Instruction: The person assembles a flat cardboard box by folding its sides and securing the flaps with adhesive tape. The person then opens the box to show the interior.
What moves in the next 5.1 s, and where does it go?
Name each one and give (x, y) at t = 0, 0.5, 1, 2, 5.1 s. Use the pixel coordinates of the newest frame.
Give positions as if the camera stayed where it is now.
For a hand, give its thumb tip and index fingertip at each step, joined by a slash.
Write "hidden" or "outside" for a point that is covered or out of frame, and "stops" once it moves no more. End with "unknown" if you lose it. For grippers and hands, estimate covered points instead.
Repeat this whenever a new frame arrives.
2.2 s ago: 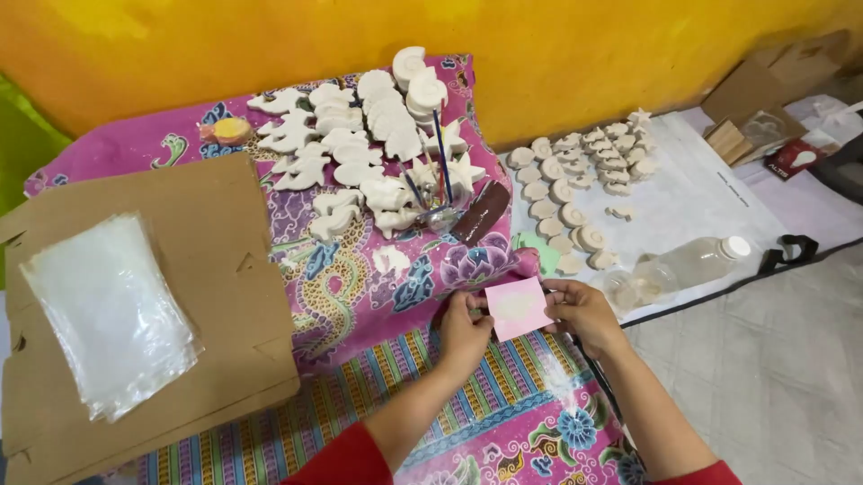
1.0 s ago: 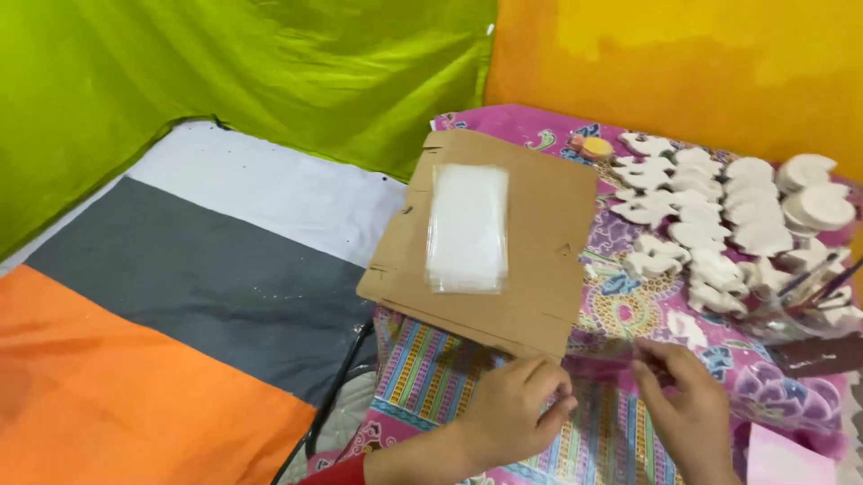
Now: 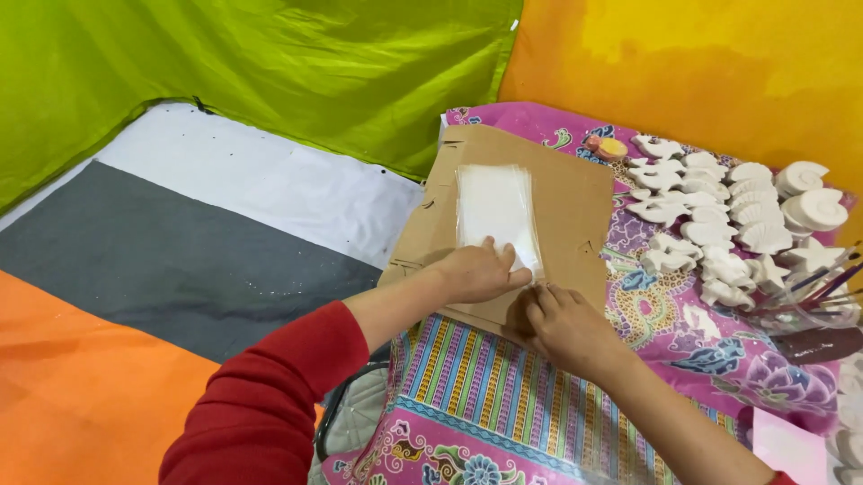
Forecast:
stack of clear plastic bags: (496, 220) (496, 219) (496, 213) (500, 183) (535, 218)
foldable brown cardboard box: (506, 236) (506, 233) (505, 227) (518, 222) (690, 384)
left hand: (496, 279)/(521, 266) (501, 284)/(522, 260) (510, 285)/(517, 256) (479, 216)/(508, 202) (431, 346)/(454, 321)
right hand: (533, 338)/(530, 304) (535, 325)/(530, 297) (539, 311)/(525, 279) (541, 296)/(527, 270) outside

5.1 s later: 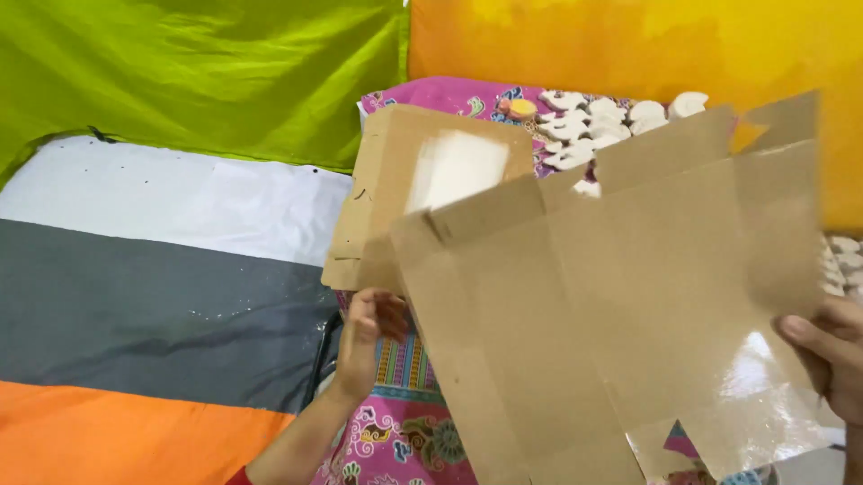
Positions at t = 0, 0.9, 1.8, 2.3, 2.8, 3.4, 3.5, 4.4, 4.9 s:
foldable brown cardboard box: (620, 310) (545, 438) (651, 360) (588, 452) (568, 448) (562, 447) (569, 451) (564, 355) (559, 357)
left hand: (370, 326)/(394, 299) (465, 379)/(447, 338) (468, 321)/(465, 275) (521, 342)/(554, 317) outside/(506, 466) (482, 361)/(488, 353) (486, 368)/(493, 369) outside/(505, 441) (483, 455)/(505, 438)
right hand: (785, 318)/(778, 298) (645, 376)/(632, 370) unknown

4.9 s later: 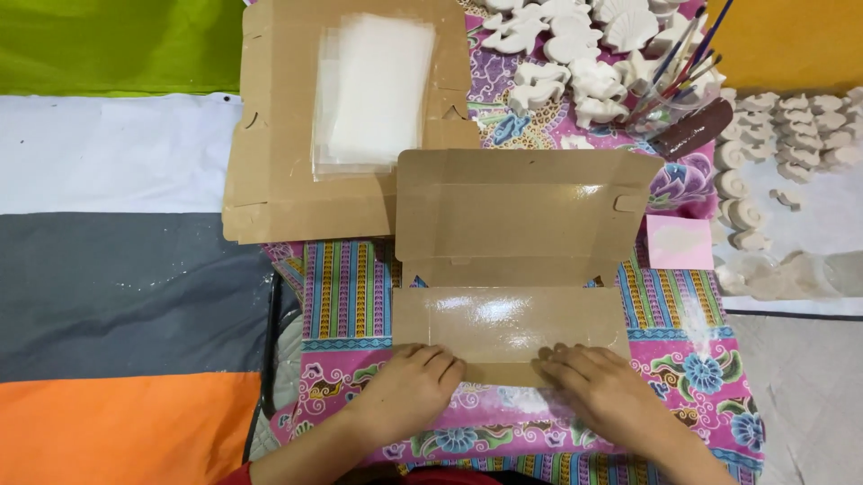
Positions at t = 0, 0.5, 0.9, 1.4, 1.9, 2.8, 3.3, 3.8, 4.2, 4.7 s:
foldable brown cardboard box: (512, 276) (512, 271) (510, 273) (509, 274) (517, 306) (516, 270) (519, 270) (522, 270) (512, 276) (524, 334)
left hand: (439, 387)/(460, 368) (453, 357)/(467, 347) (440, 361)/(462, 347) (449, 363)/(460, 322) (423, 403)/(430, 386) (451, 320)/(387, 249) (448, 315)/(399, 252) (436, 311)/(402, 256) (422, 344)/(421, 330) (399, 354)/(403, 335)
right hand: (549, 401)/(535, 368) (539, 342)/(542, 331) (563, 405)/(536, 352) (593, 372)/(582, 324) (591, 410)/(586, 408) (569, 265)/(581, 217) (498, 373)/(493, 317) (587, 349)/(588, 308) (576, 335)/(561, 321) (482, 457)/(476, 391)

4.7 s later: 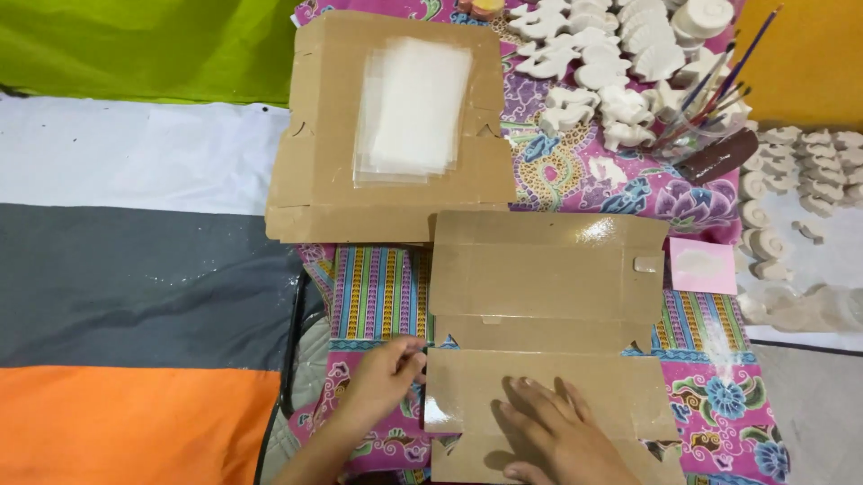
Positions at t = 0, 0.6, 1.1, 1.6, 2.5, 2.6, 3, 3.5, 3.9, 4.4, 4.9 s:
left hand: (423, 360)/(426, 343) (463, 374)/(469, 361) (460, 394)/(481, 382) (427, 376)/(460, 367) (493, 399)/(494, 388) (491, 393)/(490, 385) (503, 383)/(513, 381) (509, 385)/(494, 389) (506, 392)/(496, 393) (494, 388)/(497, 406) (493, 387)/(509, 391)
right hand: (501, 468)/(496, 401) (451, 451)/(468, 375) (482, 448)/(479, 420) (500, 443)/(497, 425) (442, 464)/(455, 419) (459, 432)/(443, 399) (535, 427)/(512, 422) (514, 424)/(515, 429) (534, 429)/(554, 420) (516, 403)/(536, 393) (502, 416)/(522, 388)

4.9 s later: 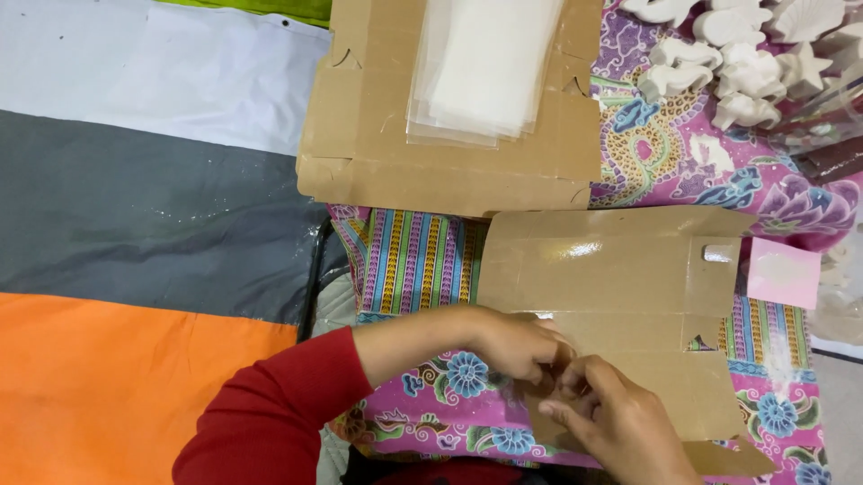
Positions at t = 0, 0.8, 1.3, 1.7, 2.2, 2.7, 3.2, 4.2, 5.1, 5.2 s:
foldable brown cardboard box: (615, 346) (621, 351) (629, 354) (628, 350) (630, 350) (628, 349) (637, 352) stops
left hand: (542, 384)/(557, 389) (498, 335)/(487, 325) (541, 357)/(531, 341) (534, 350)/(545, 347) (541, 351)/(539, 355) (535, 358)/(540, 357) (541, 350)/(548, 351) (572, 456)/(562, 411) (516, 413)/(527, 395) (519, 412)/(529, 396)
right hand: (546, 414)/(571, 387) (536, 410)/(545, 347) (556, 386)/(553, 346) (556, 383)/(551, 338) (556, 381)/(553, 336) (545, 379)/(547, 334) (545, 375)/(552, 341) (552, 351)/(550, 349) (527, 351)/(537, 348) (526, 345)/(539, 360)

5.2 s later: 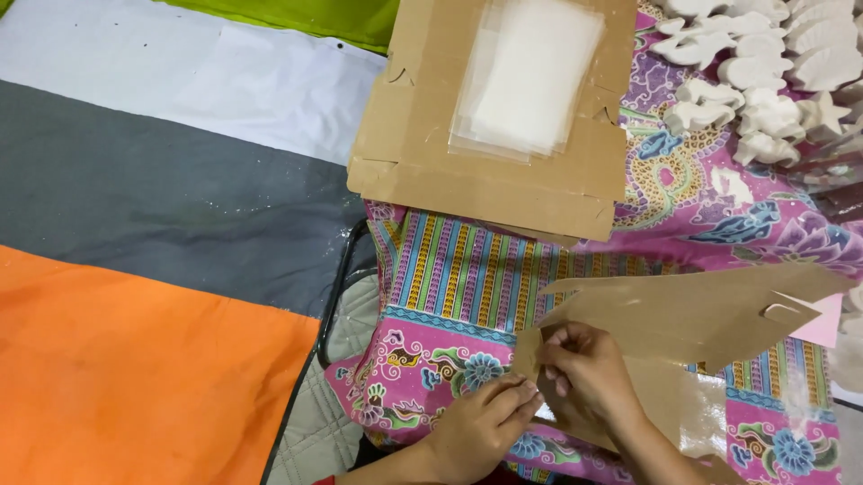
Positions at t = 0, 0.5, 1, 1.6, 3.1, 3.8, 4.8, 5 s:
foldable brown cardboard box: (647, 361) (643, 375) (636, 394) (600, 347) (538, 315) (542, 315) (530, 309) (536, 307)
left hand: (528, 411)/(540, 396) (537, 423)/(533, 390) (511, 399)/(504, 366) (607, 460)/(607, 459) (601, 383)/(603, 375) (611, 386)/(613, 368) (598, 397)/(597, 380) (630, 393)/(601, 366)
right hand: (539, 349)/(551, 363) (533, 355)/(537, 361) (786, 437)/(850, 413) (694, 395)/(731, 398) (627, 427)/(629, 406) (623, 424)/(635, 407) (605, 408)/(604, 401) (616, 406)/(602, 414)

